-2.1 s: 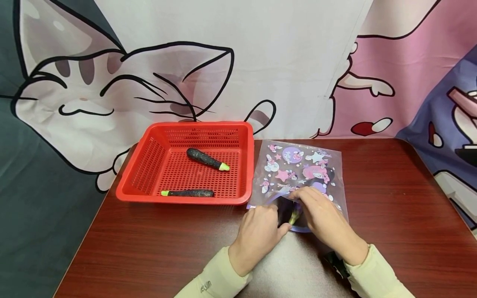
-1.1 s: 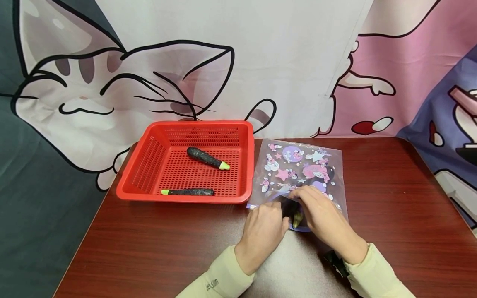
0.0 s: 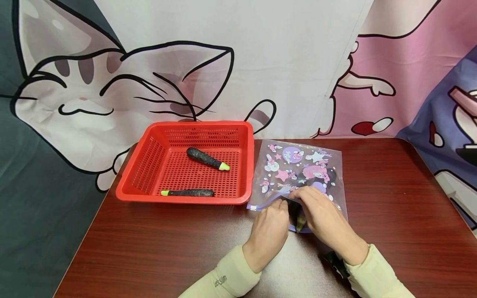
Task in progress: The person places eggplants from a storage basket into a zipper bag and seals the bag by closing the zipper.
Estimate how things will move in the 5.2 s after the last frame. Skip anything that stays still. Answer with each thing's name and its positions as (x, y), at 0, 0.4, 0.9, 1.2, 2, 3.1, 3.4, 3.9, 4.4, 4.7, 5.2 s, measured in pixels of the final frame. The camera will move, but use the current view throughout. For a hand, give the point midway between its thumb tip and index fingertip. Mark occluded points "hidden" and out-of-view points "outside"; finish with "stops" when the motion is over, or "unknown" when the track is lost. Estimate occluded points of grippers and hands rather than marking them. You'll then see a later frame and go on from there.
left hand: (284, 210) (285, 208) (288, 206) (289, 205) (290, 207) (290, 210) (285, 206) (264, 183) (247, 163) (240, 154) (228, 146)

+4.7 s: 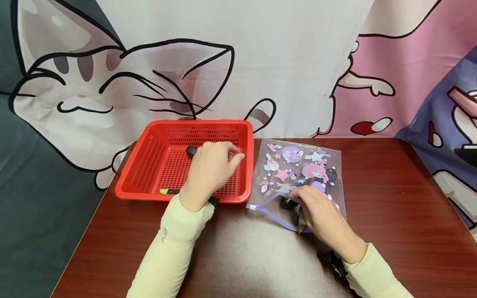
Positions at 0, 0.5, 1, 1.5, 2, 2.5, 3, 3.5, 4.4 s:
left hand: (239, 153) (228, 145) (222, 147) (219, 155) (221, 166) (215, 171) (205, 171) (196, 168) (190, 166)

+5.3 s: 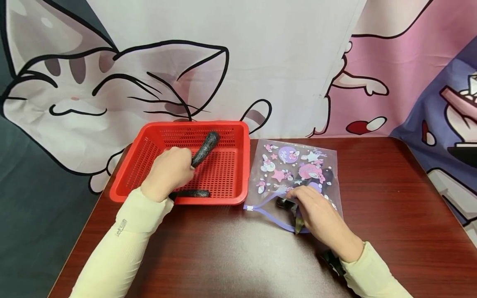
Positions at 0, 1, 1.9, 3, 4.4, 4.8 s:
glossy dark eggplant with green stem: (203, 152) (211, 159) (230, 177) (256, 203) (269, 222) (273, 223)
left hand: (185, 170) (198, 177) (216, 196) (236, 224) (242, 244) (248, 245)

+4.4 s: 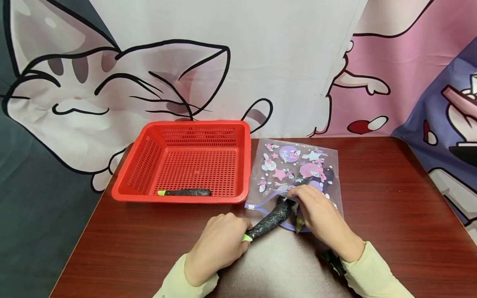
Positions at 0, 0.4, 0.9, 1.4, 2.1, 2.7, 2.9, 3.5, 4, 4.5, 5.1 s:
glossy dark eggplant with green stem: (270, 221) (274, 221) (278, 217) (282, 210) (288, 199) (291, 194) (293, 191) (295, 187) stops
left hand: (243, 243) (249, 244) (257, 241) (259, 234) (273, 226) (279, 215) (281, 210) (282, 210) (284, 210) (283, 208) (282, 216)

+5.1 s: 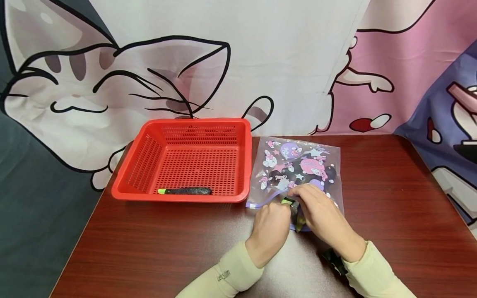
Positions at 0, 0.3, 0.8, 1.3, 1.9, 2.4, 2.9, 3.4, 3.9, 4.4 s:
left hand: (283, 215) (278, 220) (274, 220) (248, 198) (227, 180) (214, 183) (209, 190) (202, 190) stops

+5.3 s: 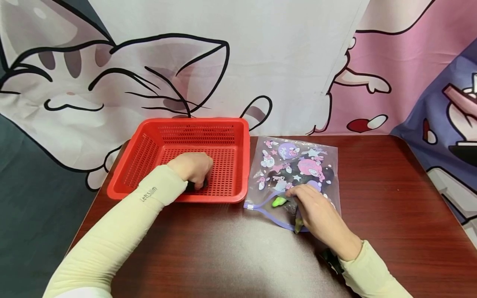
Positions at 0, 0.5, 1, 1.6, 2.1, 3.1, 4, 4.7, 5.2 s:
matte dark eggplant with green stem: (184, 185) (185, 180) (187, 174) (192, 174) (200, 178) (230, 187) (246, 218) (257, 231) (264, 226)
left hand: (198, 184) (201, 181) (200, 178) (199, 182) (202, 187) (222, 200) (228, 236) (240, 246) (250, 240)

